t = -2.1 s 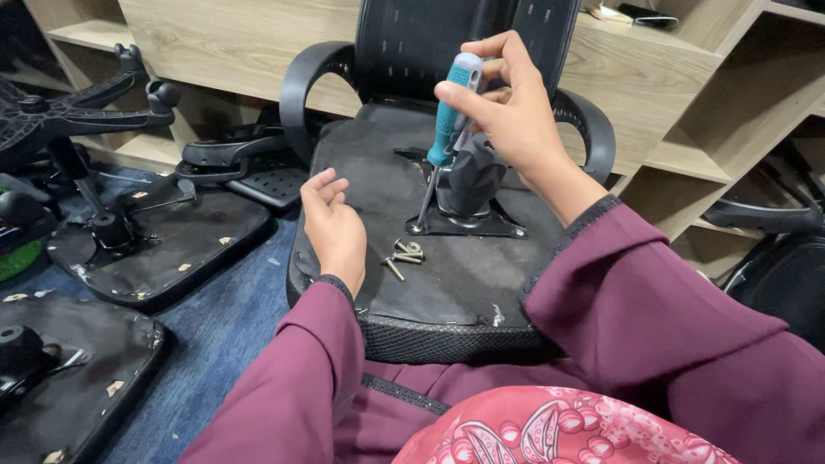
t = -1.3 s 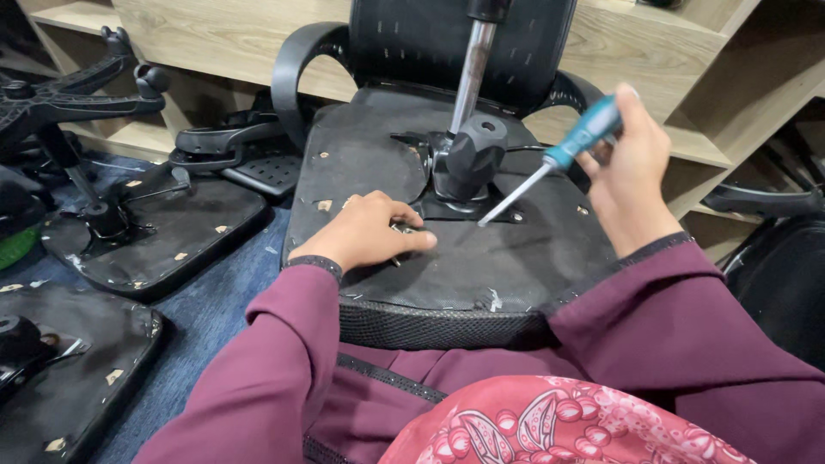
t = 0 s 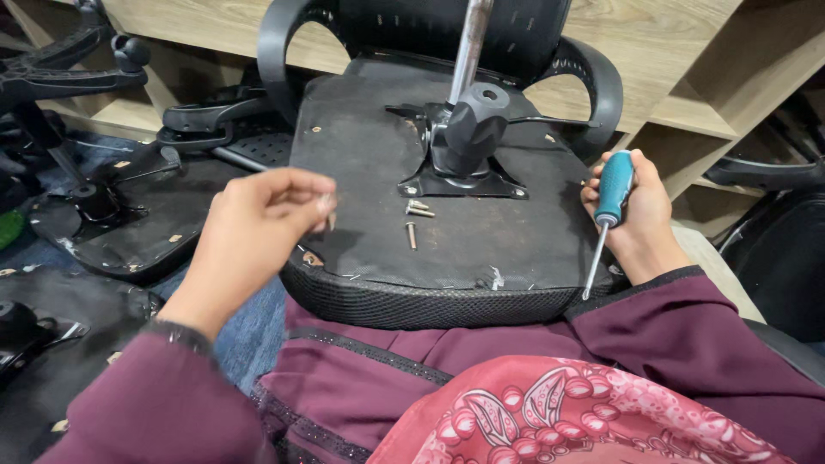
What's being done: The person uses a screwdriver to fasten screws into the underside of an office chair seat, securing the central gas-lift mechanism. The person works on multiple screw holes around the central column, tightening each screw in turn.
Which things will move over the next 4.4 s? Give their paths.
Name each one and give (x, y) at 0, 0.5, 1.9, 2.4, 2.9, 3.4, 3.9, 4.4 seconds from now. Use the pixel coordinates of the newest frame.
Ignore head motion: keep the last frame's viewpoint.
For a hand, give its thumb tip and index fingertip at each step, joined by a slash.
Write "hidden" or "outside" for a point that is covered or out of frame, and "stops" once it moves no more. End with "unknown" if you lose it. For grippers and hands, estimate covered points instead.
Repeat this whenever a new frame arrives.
teal and grey screwdriver: (610, 213) (524, 111) (329, 93) (312, 91) (311, 90) (324, 89) (314, 88) (308, 90)
silver screw: (331, 217) (318, 251) (324, 243) stops
left hand: (328, 205)/(330, 188) (308, 248)/(309, 233) (316, 247)/(322, 229) (321, 247)/(321, 233) (327, 249)/(318, 238) (330, 246)/(318, 241) (321, 242)/(329, 232) (324, 247)/(321, 232)
right hand: (639, 150)/(608, 158) outside outside (323, 10)/outside outside outside outside outside

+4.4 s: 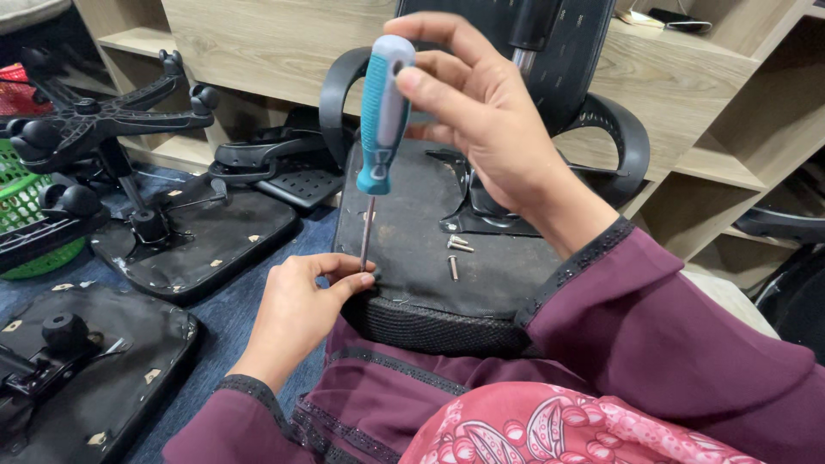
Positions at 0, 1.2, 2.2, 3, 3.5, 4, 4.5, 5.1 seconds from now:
teal and grey screwdriver: (379, 148) (377, 146) (392, 152) (399, 154) (393, 154) stops
left hand: (366, 280)/(363, 266) (366, 283)/(359, 269) (375, 282)/(359, 247) (367, 280)/(360, 250) (368, 282)/(365, 236) stops
right hand: (398, 80)/(394, 27) (402, 80)/(389, 28) (418, 93)/(405, 34) (393, 105)/(397, 31) (392, 112)/(403, 37) (383, 115)/(394, 37) (390, 104)/(390, 49) (418, 97)/(400, 24)

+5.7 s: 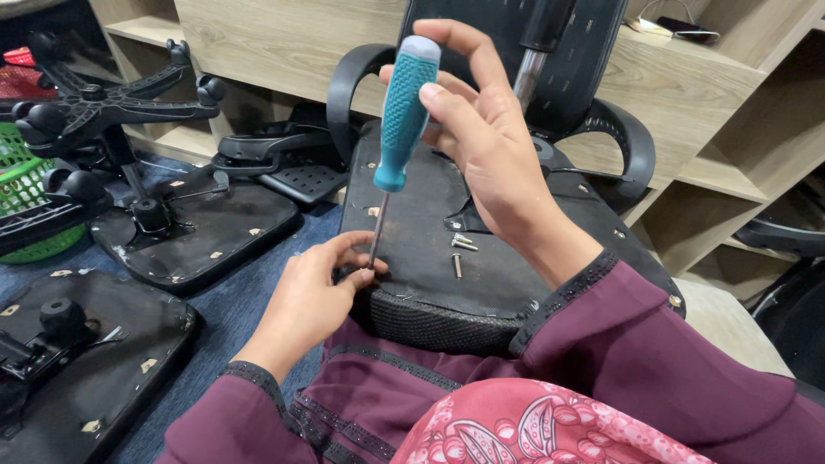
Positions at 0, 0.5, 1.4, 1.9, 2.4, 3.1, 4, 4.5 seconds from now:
left hand: (367, 274)/(370, 238) (373, 275)/(363, 260) (369, 275)/(369, 239) (372, 274)/(359, 232) (380, 280)/(367, 223) (369, 281)/(358, 245) (369, 273)/(373, 242) (363, 277)/(380, 241)
right hand: (429, 95)/(429, 33) (416, 89)/(417, 31) (413, 95)/(412, 29) (399, 115)/(418, 41) (391, 115)/(429, 48) (408, 100)/(409, 36) (418, 97)/(442, 55) (430, 82)/(413, 35)

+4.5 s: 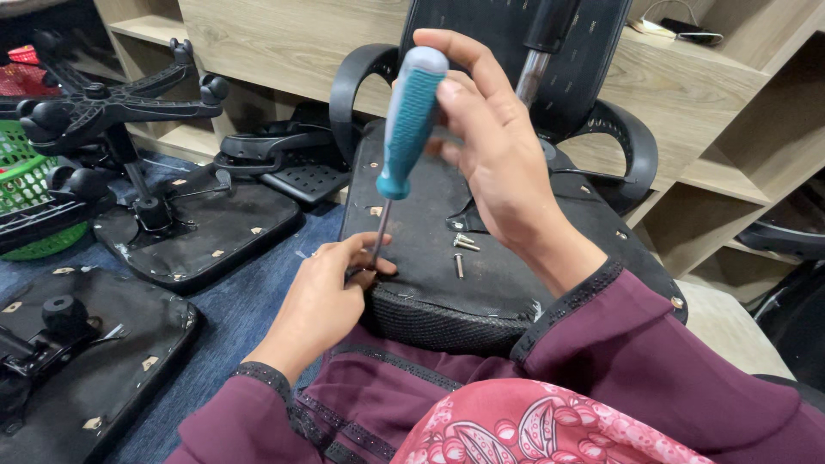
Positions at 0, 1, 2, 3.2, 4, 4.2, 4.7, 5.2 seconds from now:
teal and grey screwdriver: (401, 155) (412, 157) (413, 164) (410, 161) (418, 163) (414, 158) (407, 158) (392, 157)
left hand: (367, 276)/(385, 240) (371, 280)/(373, 240) (375, 279)/(366, 239) (371, 279)/(374, 244) (369, 287)/(374, 246) (369, 286)/(372, 244) (433, 197)/(392, 149) (431, 202)/(394, 142)
right hand: (440, 81)/(422, 34) (457, 110)/(434, 39) (442, 93)/(425, 62) (435, 100)/(423, 53) (410, 109)/(423, 34) (437, 107)/(439, 42) (437, 87)/(417, 26) (387, 122)/(382, 78)

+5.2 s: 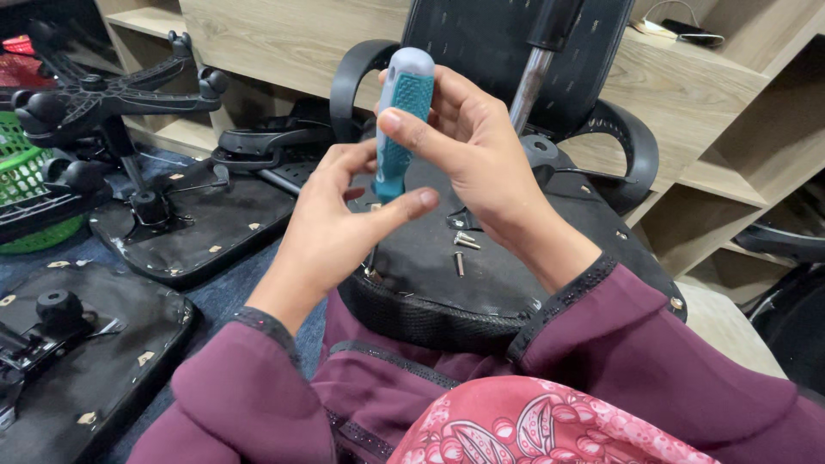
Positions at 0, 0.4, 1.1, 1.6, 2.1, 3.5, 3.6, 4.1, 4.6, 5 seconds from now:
teal and grey screwdriver: (394, 155) (395, 151) (399, 150) (398, 154) (406, 154) (408, 156) (405, 153) (406, 157) (412, 159) (405, 156)
left hand: (433, 200)/(396, 139) (396, 182)/(384, 118) (401, 192)/(374, 142) (407, 190)/(383, 142) (402, 186)/(379, 146) (414, 192)/(374, 127) (402, 189)/(377, 130) (415, 194)/(374, 128) (396, 185)/(377, 133) (399, 183)/(375, 133)
right hand: (391, 119)/(387, 75) (398, 141)/(372, 124) (399, 138)/(393, 100) (415, 108)/(413, 50) (420, 106)/(412, 46) (416, 125)/(418, 50) (424, 122)/(419, 49) (407, 121)/(411, 49) (416, 125)/(409, 57) (419, 123)/(412, 53)

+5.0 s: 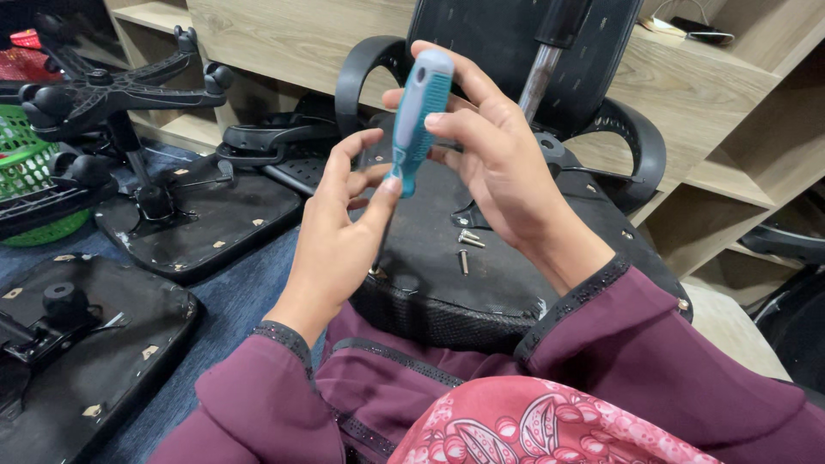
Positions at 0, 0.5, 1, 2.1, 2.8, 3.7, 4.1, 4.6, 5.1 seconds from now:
left hand: (403, 182)/(380, 130) (415, 202)/(370, 137) (407, 186)/(380, 127) (411, 199)/(375, 143) (410, 199)/(373, 143) (403, 198)/(374, 138) (401, 195)/(387, 153) (404, 197)/(382, 149) (414, 191)/(384, 142)
right hand: (424, 121)/(417, 49) (408, 130)/(408, 64) (415, 124)/(408, 65) (412, 123)/(413, 69) (416, 118)/(426, 47) (418, 119)/(419, 46) (417, 119)/(412, 50) (415, 117)/(406, 47) (413, 116)/(409, 42)

